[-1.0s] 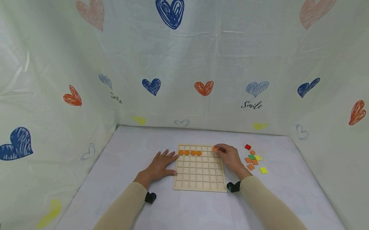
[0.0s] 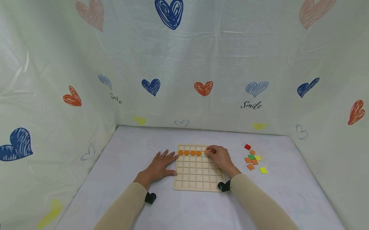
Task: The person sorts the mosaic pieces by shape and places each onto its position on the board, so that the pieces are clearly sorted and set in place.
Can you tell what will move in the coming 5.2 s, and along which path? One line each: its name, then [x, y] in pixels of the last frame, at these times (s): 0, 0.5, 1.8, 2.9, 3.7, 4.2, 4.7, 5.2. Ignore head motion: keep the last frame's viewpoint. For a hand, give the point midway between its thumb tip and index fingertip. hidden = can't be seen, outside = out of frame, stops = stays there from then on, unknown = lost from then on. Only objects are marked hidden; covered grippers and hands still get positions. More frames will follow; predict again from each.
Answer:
right hand: [205, 152] [204, 154] [205, 153] [220, 149] [246, 146] [255, 150] stops

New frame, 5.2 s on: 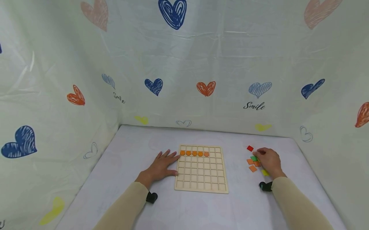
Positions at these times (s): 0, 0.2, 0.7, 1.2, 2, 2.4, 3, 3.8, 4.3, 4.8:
orange round mosaic piece: [255, 153] [259, 152] [259, 152] [258, 152] [259, 151] [259, 151] [258, 151] [251, 149] [242, 148] [228, 148]
right hand: [257, 154] [261, 154] [261, 154] [260, 153] [262, 152] [262, 153] [261, 153] [253, 150] [243, 149] [228, 149]

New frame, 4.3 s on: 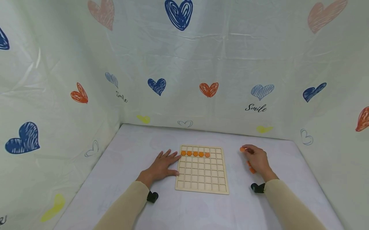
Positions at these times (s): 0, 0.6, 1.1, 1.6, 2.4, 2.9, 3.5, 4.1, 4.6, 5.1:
orange round mosaic piece: [243, 149] [229, 150] [218, 152] [215, 155] stops
right hand: [244, 150] [229, 150] [218, 153] [213, 156] [213, 156] [213, 156] [213, 156] [214, 156] [216, 155] [222, 155]

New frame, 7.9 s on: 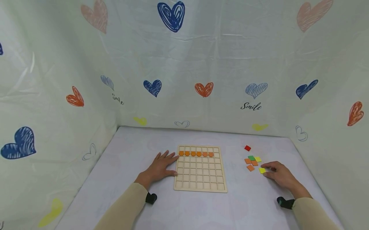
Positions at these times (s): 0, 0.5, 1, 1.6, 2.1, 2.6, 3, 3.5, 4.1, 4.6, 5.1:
yellow square mosaic piece: [262, 170] [262, 170] [261, 170] [263, 167] [260, 165] [253, 162] [244, 159] [233, 156] [219, 153] [205, 153] [195, 154]
right hand: [264, 172] [264, 172] [264, 172] [266, 170] [263, 168] [255, 165] [246, 161] [235, 158] [219, 154] [206, 155] [195, 156]

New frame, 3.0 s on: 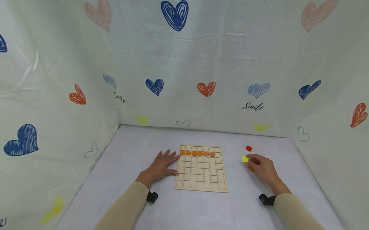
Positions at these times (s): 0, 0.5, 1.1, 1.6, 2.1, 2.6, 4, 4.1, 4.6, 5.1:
yellow square mosaic piece: [245, 159] [234, 156] [220, 153] [207, 153] [197, 154] [188, 155] [182, 158] stops
right hand: [247, 162] [236, 158] [221, 154] [207, 154] [196, 156] [187, 156] [181, 158] [181, 159] [181, 159] [184, 157]

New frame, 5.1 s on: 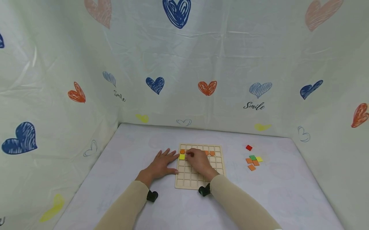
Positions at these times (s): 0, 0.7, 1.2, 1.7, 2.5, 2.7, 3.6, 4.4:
right hand: [184, 156] [187, 156] [191, 155] [202, 154] [238, 157] [246, 160] [253, 169] [251, 171]

